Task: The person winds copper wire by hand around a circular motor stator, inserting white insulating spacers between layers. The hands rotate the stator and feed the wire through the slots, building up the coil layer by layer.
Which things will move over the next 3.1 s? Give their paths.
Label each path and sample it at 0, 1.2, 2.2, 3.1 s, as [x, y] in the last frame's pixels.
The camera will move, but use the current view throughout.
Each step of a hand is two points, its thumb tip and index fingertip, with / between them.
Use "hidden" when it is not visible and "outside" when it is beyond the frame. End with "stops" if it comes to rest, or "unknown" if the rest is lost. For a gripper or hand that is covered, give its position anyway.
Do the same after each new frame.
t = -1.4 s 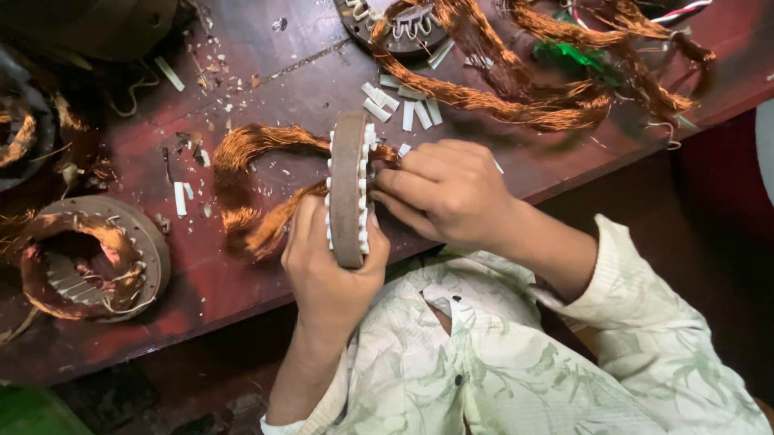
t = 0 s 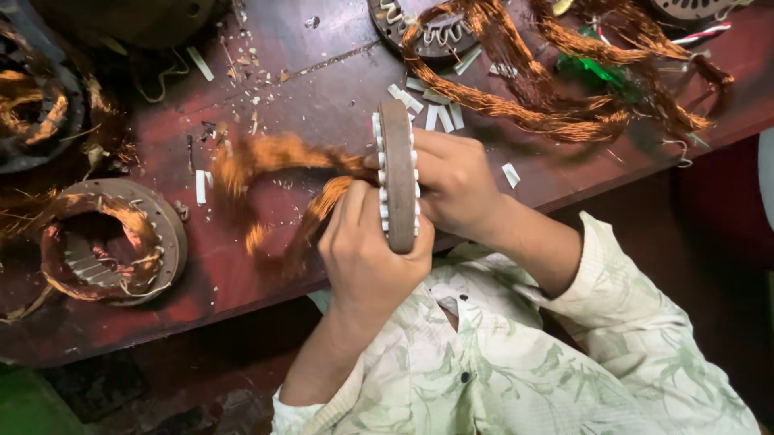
stator ring with white slot insulators: [398, 176] [395, 174] [397, 167] [368, 133]
copper wire coil: [290, 181] [318, 153] [425, 163] [475, 112]
left hand: [415, 207]/[390, 201] [376, 271]/[336, 185] [352, 191]/[353, 148] [415, 193]/[421, 154]
right hand: [379, 193]/[384, 169] [440, 209]/[408, 173] [476, 200]/[459, 181] [558, 130]/[549, 125]

